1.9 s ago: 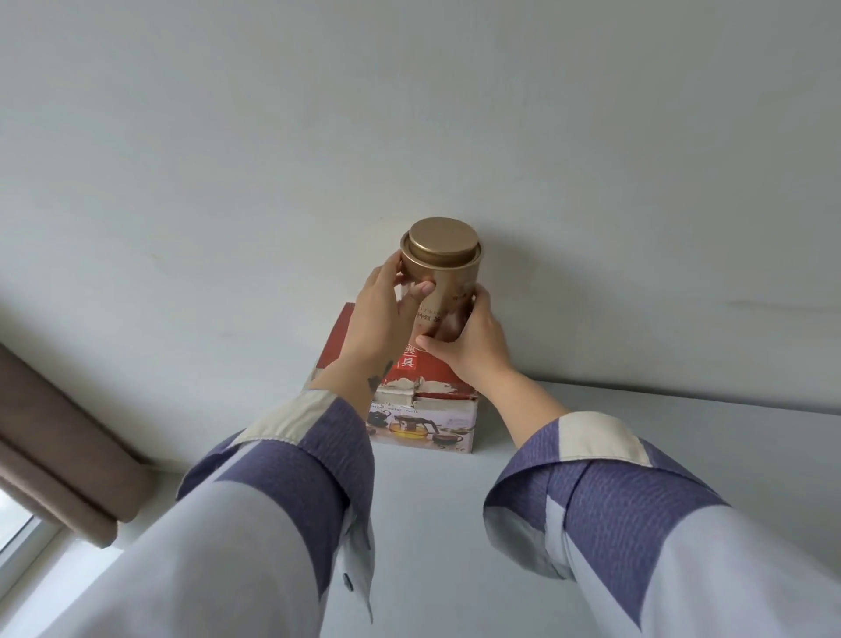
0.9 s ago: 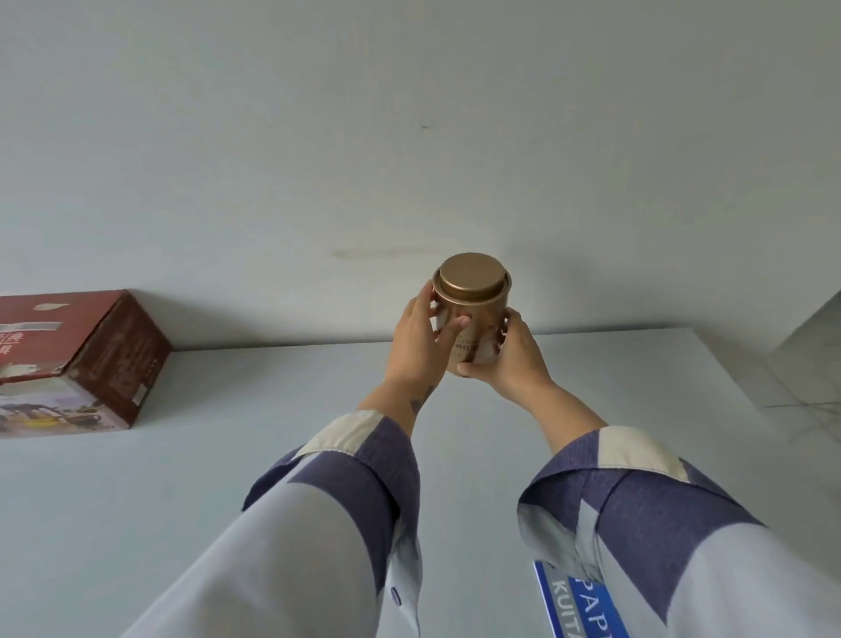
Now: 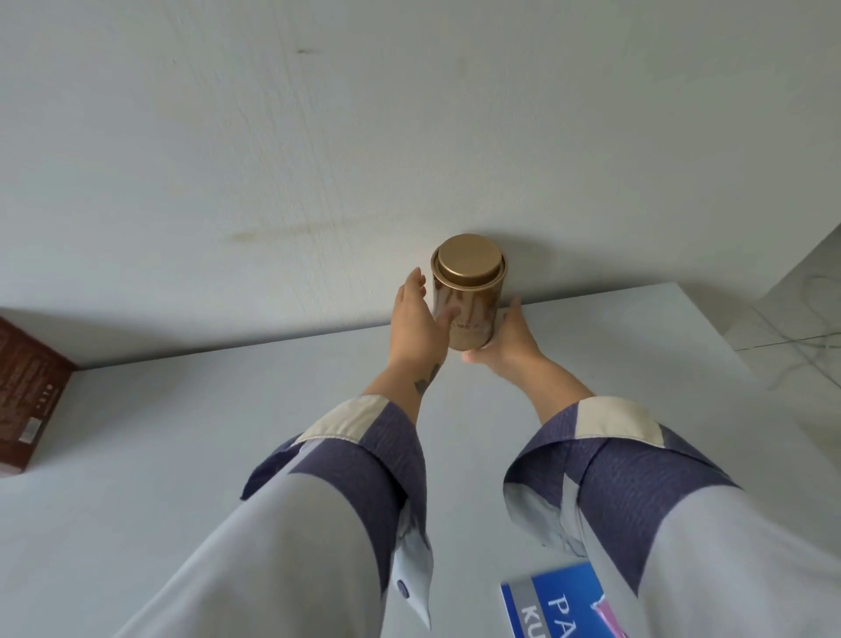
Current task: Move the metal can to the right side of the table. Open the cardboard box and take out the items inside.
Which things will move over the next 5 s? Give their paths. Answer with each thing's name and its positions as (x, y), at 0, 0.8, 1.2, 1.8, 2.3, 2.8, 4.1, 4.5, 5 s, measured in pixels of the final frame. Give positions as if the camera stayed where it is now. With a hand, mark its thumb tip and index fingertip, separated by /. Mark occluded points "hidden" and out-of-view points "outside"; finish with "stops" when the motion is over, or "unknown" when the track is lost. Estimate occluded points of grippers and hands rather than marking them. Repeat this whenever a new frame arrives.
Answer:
red cardboard box: (26, 395) (26, 395) (26, 395) outside outside outside outside outside outside
left hand: (453, 307)/(415, 267) outside outside outside outside outside outside outside outside
right hand: (457, 358)/(517, 293) (8, 537)/(98, 445) outside outside outside outside outside outside outside

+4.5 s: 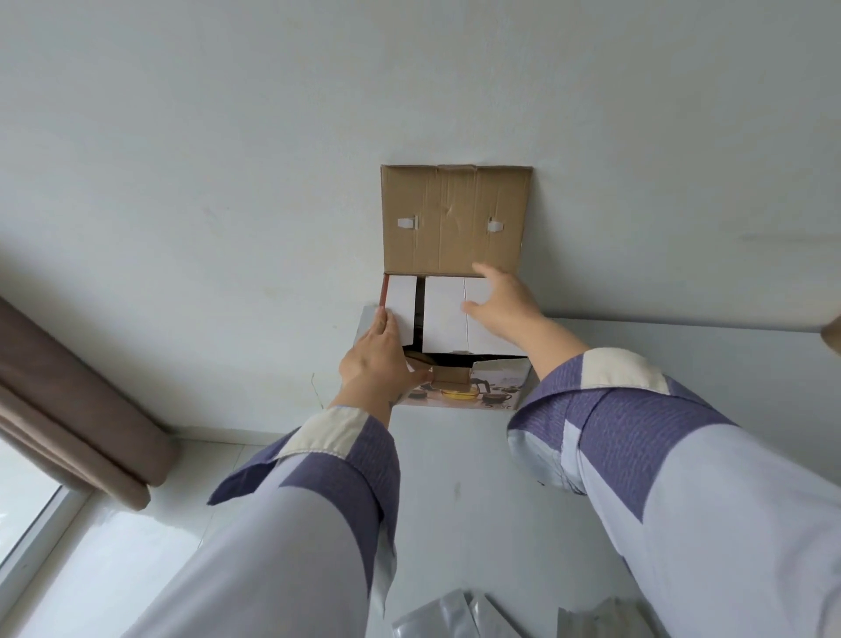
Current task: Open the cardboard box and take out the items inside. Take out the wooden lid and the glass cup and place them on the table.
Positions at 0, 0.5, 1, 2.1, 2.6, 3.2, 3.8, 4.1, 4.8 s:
round wooden lid: hidden hidden (488, 303) (488, 303) (488, 303) (478, 299) (566, 312) (694, 344) (756, 335)
left hand: (432, 368)/(388, 301) (431, 369)/(388, 304) (431, 369)/(388, 305) (371, 328)/(376, 273) (453, 360)/(371, 313) (450, 360)/(371, 308) (445, 346)/(395, 292) (622, 372)/(598, 325) (736, 446)/(685, 370)
right hand: (463, 301)/(475, 261) (453, 343)/(452, 312) (607, 333)/(610, 297) (543, 343)/(537, 327) (523, 321)/(532, 290) (455, 319)/(482, 288) (543, 331)/(575, 294) (675, 358)/(711, 330) (745, 347)/(771, 324)

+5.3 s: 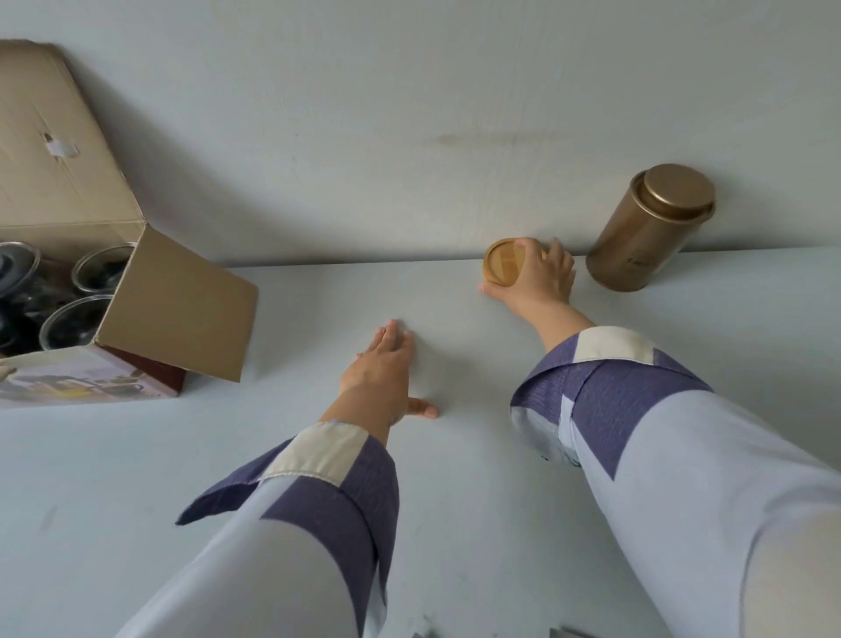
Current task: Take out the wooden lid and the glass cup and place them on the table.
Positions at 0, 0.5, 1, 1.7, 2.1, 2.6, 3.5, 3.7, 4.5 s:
round wooden lid: outside outside outside outside outside outside (395, 312) (422, 290) (415, 272)
left hand: (435, 411)/(405, 322) (331, 331)/(334, 292) outside outside outside outside (348, 385)/(328, 322) (357, 419)/(341, 318) (356, 419)/(340, 316)
right hand: (480, 286)/(517, 247) (437, 324)/(418, 295) (16, 310)/outside outside outside outside (363, 329)/(410, 301) (398, 305)/(434, 278) (411, 303)/(444, 265)

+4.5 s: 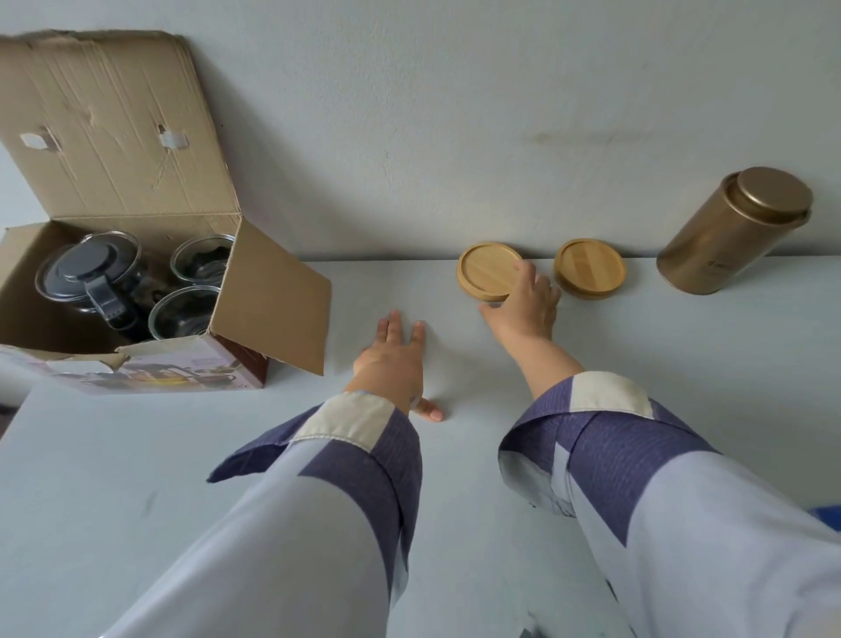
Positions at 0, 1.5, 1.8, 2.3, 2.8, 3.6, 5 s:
glass cup with black handle: (184, 313) (184, 313) (177, 303) (165, 288) (227, 268) (530, 419) (524, 389)
left hand: (438, 416)/(417, 312) (102, 334)/(63, 276) (100, 333)/(56, 275) (98, 333)/(52, 276) (101, 336)/(60, 280) (433, 463)/(414, 402) (137, 341)/(140, 294)
right hand: (487, 301)/(519, 264) (130, 324)/(202, 294) (130, 352)/(213, 298) (124, 322)/(201, 265) (170, 277)/(251, 238) (490, 431)/(549, 409) (230, 331)/(236, 294)

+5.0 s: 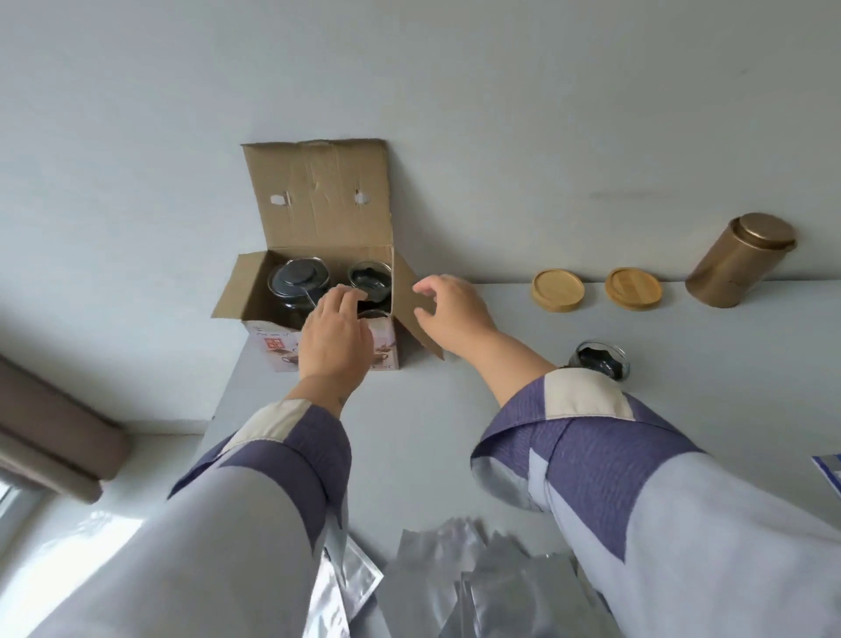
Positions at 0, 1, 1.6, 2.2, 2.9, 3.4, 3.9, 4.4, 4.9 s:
glass cup with black handle: (374, 314) hidden (368, 286) (487, 305) (607, 421) (604, 417) hidden hidden hidden
left hand: (362, 314)/(360, 287) (326, 333)/(290, 283) (331, 337)/(291, 283) (407, 341)/(394, 283) (544, 477)/(508, 397) (535, 458)/(507, 393) (373, 316)/(374, 280) (323, 303)/(297, 268) (320, 301)/(295, 267)
right hand: (417, 309)/(415, 288) (357, 318)/(368, 318) (332, 281)/(385, 256) (451, 306)/(491, 294) (585, 427)/(627, 411) (575, 414)/(648, 378) (417, 307)/(438, 278) (347, 297)/(377, 265) (345, 293)/(370, 250)

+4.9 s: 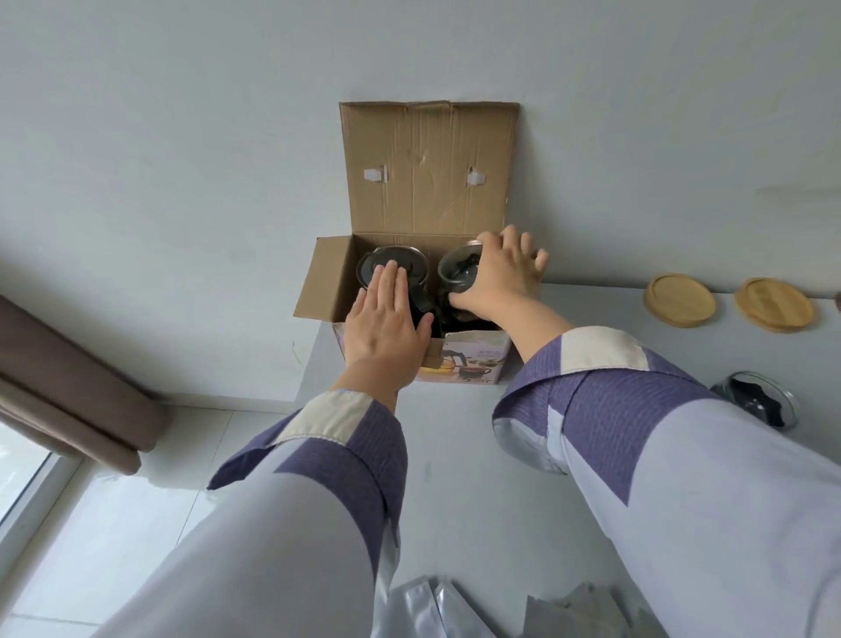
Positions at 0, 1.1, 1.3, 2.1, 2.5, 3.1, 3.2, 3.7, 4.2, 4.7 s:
glass cup with black handle: (464, 267) (651, 281) (749, 314) (814, 397) (813, 398) (826, 400) stops
glass cup with black handle: hidden (469, 298) (469, 298) (469, 298) (469, 298) (469, 298) (469, 298) (469, 298) (451, 301) (467, 261)
left hand: (426, 305)/(395, 261) (575, 340)/(559, 287) (680, 426)/(656, 357) (699, 459)/(672, 388) (698, 460)/(669, 388) (559, 350)/(569, 309) (503, 320)/(507, 276) (408, 305)/(389, 259) stops
right hand: (448, 294)/(479, 243) (631, 298)/(688, 260) (731, 333)/(785, 296) (809, 413)/outside (824, 441)/outside (694, 362)/(681, 320) (624, 345)/(609, 307) (476, 301)/(462, 268) (465, 310)/(455, 267) (451, 293)/(465, 225)

